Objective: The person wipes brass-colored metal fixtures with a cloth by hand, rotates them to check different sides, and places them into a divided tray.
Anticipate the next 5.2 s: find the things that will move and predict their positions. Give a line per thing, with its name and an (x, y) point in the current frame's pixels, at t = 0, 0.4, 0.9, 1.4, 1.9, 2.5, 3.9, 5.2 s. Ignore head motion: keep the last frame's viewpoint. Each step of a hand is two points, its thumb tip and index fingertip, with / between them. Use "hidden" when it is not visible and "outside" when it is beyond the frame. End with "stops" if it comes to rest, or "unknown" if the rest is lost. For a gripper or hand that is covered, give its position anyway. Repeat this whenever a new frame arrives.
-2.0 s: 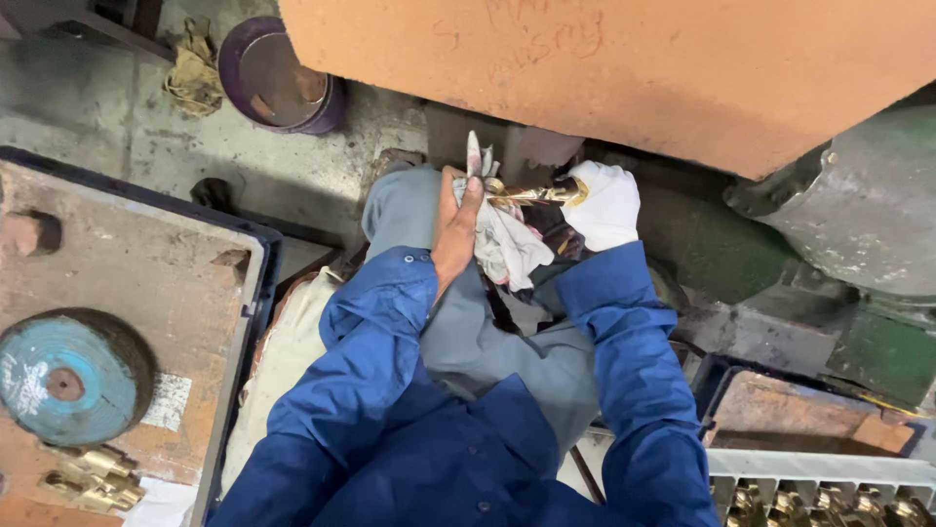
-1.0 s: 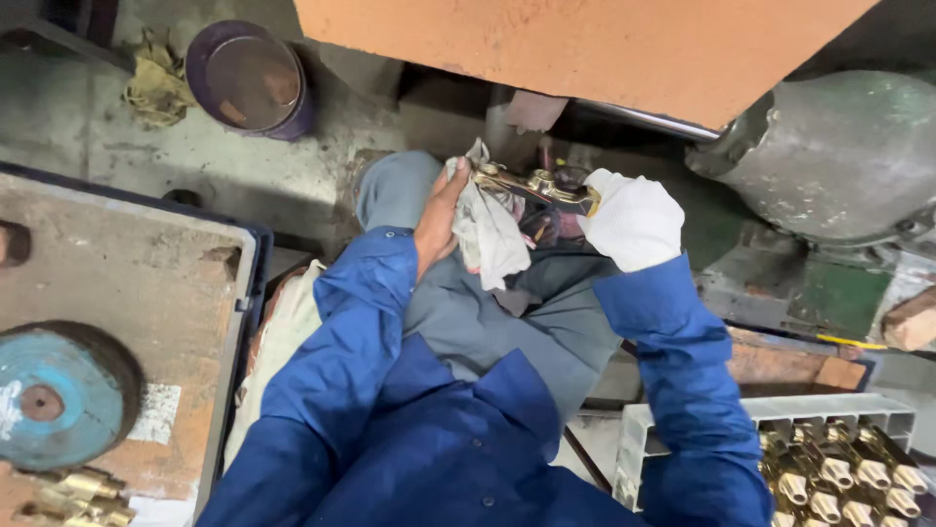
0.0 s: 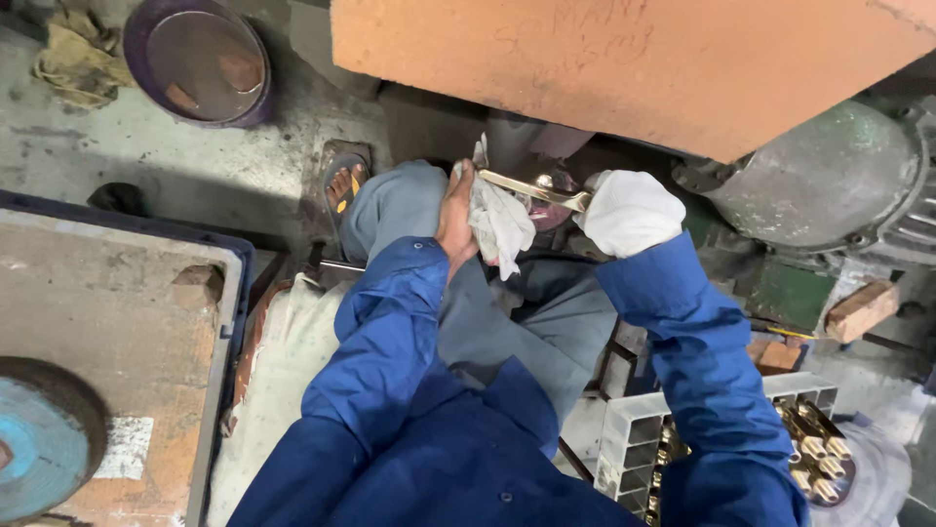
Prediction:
long polished brass fixture: (535, 190) (538, 187) (534, 189) (551, 350) (536, 271) (517, 220) (565, 382) (567, 382)
off-white wiping cloth: (499, 222) (501, 223) (498, 221) (512, 290) (497, 243) (487, 210) (553, 339) (540, 324)
left hand: (468, 164)/(489, 158) (471, 161)/(489, 158) (468, 160)/(486, 154) (539, 240)/(548, 243) (510, 167)/(536, 184) (471, 154)/(510, 179) (572, 298)/(594, 289) (563, 300)/(576, 278)
right hand: (593, 213)/(605, 186) (597, 219)/(611, 181) (594, 237)/(610, 184) (531, 446)/(568, 350) (535, 358)/(510, 316) (516, 243)/(504, 245) (531, 467)/(528, 370) (536, 458)/(602, 394)

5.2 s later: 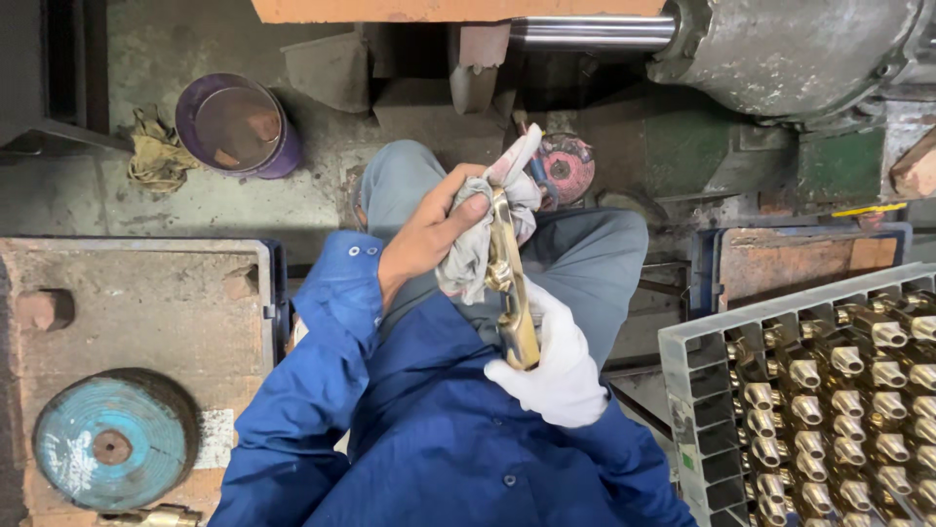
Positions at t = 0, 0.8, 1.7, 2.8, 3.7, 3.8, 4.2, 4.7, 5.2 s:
long polished brass fixture: (509, 278) (470, 183) (477, 196) (487, 276) (501, 263) (498, 248) (485, 180) (478, 166) (482, 186)
off-white wiping cloth: (475, 234) (462, 204) (451, 178) (458, 233) (465, 231) (466, 225) (468, 190) (465, 187) (451, 185)
left hand: (485, 201)/(501, 184) (460, 153)/(471, 147) (436, 134)/(450, 126) (445, 178)/(469, 172) (467, 168)/(492, 159) (464, 157)/(494, 153) (439, 120)/(478, 131) (435, 128)/(473, 128) (432, 126)/(462, 131)
right hand: (497, 362)/(532, 273) (440, 186)/(448, 194) (490, 287)/(475, 232) (555, 298)/(484, 299) (501, 376)/(565, 241) (491, 345)/(560, 214) (472, 202)/(516, 130) (448, 166)/(486, 111) (488, 234)/(514, 165)

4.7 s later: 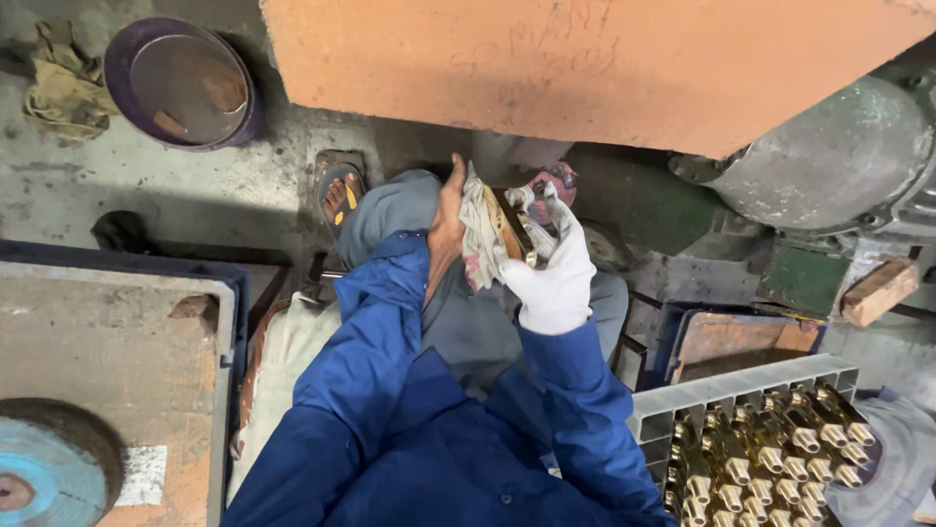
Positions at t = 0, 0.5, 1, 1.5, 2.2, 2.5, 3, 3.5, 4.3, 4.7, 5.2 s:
long polished brass fixture: (510, 228) (519, 264) (588, 416) (561, 413) (523, 365) (507, 237) (497, 212) (478, 197) (547, 398) (532, 351) (502, 230)
off-white wiping cloth: (480, 227) (477, 239) (538, 349) (510, 345) (488, 342) (472, 239) (479, 224) (462, 236) (572, 341) (506, 298) (473, 233)
left hand: (460, 158)/(499, 165) (471, 178)/(498, 185) (534, 329)/(567, 294) (534, 282)/(541, 287) (526, 271)/(547, 276) (476, 157)/(509, 185) (455, 158)/(493, 172) (451, 153)/(495, 176) (556, 312)/(586, 299) (516, 238)/(542, 239) (457, 156)/(503, 177)
right hand: (499, 255)/(547, 200) (529, 336)/(566, 265) (563, 500)/(569, 393) outside/(686, 397) (523, 411)/(501, 382) (525, 274)/(517, 298) (508, 217)/(467, 212) (500, 199)/(476, 195) (498, 479)/(530, 389) (517, 461)/(516, 365) (493, 275)/(479, 243)

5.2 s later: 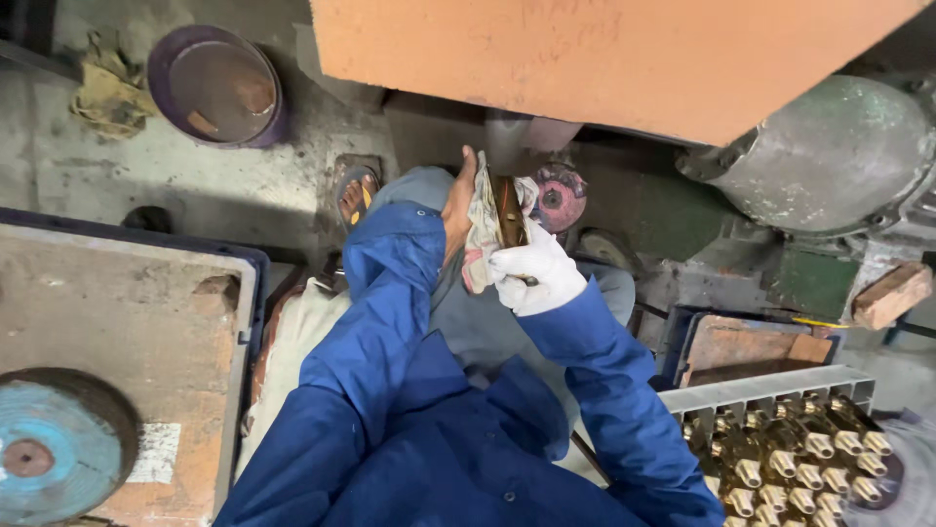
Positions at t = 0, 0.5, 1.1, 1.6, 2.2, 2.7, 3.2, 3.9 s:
long polished brass fixture: (510, 220) (503, 208) (502, 197) (495, 193) (516, 305) (541, 367) (531, 385) (510, 384)
off-white wiping cloth: (481, 227) (476, 224) (480, 214) (477, 213) (522, 233) (568, 288) (578, 321) (495, 328)
left hand: (467, 150)/(511, 173) (454, 157)/(495, 173) (455, 153)/(469, 163) (452, 158)/(470, 166) (482, 213)/(513, 201) (542, 275)/(556, 269) (564, 305)/(579, 303) (510, 276)/(529, 287)
right hand: (501, 256)/(487, 225) (501, 221)/(491, 217) (493, 206)/(488, 189) (493, 201)/(488, 191) (516, 414)/(506, 292) (535, 463)/(533, 350) (627, 405)/(622, 375) (544, 401)/(551, 388)

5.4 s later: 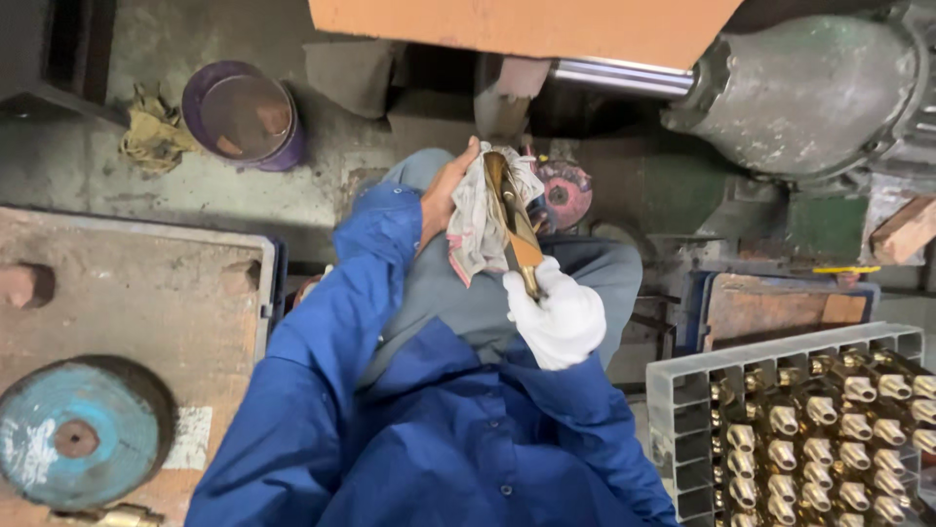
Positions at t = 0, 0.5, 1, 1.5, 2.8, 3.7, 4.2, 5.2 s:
long polished brass fixture: (513, 222) (495, 186) (497, 180) (500, 180) (559, 299) (579, 311) (579, 312) (525, 212)
off-white wiping cloth: (480, 212) (479, 192) (481, 199) (479, 190) (491, 282) (506, 313) (509, 313) (495, 214)
left hand: (474, 140)/(499, 163) (458, 140)/(487, 158) (455, 144)/(481, 162) (453, 143)/(479, 163) (442, 236)/(481, 228) (435, 252)/(516, 261) (453, 257)/(520, 267) (472, 144)/(495, 142)
right hand: (510, 277)/(528, 274) (476, 203)/(501, 201) (468, 174)/(493, 170) (465, 145)/(487, 145) (628, 349)/(642, 317) (642, 332)/(658, 311) (637, 341)/(648, 313) (544, 273)/(550, 275)

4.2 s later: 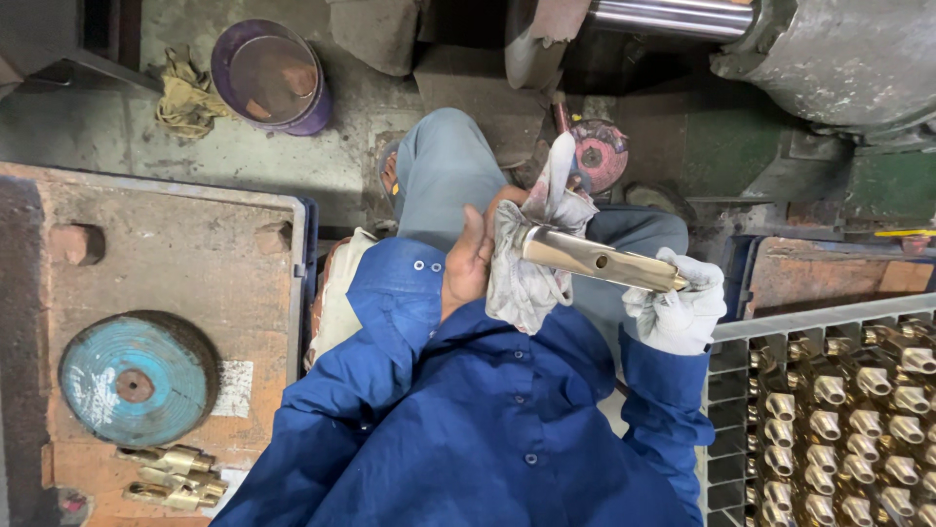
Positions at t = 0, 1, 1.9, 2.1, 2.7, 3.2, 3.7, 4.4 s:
long polished brass fixture: (603, 261) (550, 165) (537, 151) (543, 161) (496, 188) (629, 313) outside outside
off-white wiping cloth: (526, 261) (520, 171) (514, 160) (519, 170) (424, 179) (470, 281) (459, 267) (450, 241)
left hand: (467, 204)/(538, 213) (494, 98)/(519, 95) (492, 103)/(519, 113) (480, 113)/(507, 121) (395, 129)/(430, 130) (507, 248)/(504, 283) (477, 213)/(476, 245) (493, 170)/(488, 187)
right hand: (669, 291)/(683, 263) (569, 226)/(576, 228) (529, 192)/(548, 200) (531, 179)/(549, 183) (565, 225)/(589, 209) (687, 339)/(685, 325) outside outside

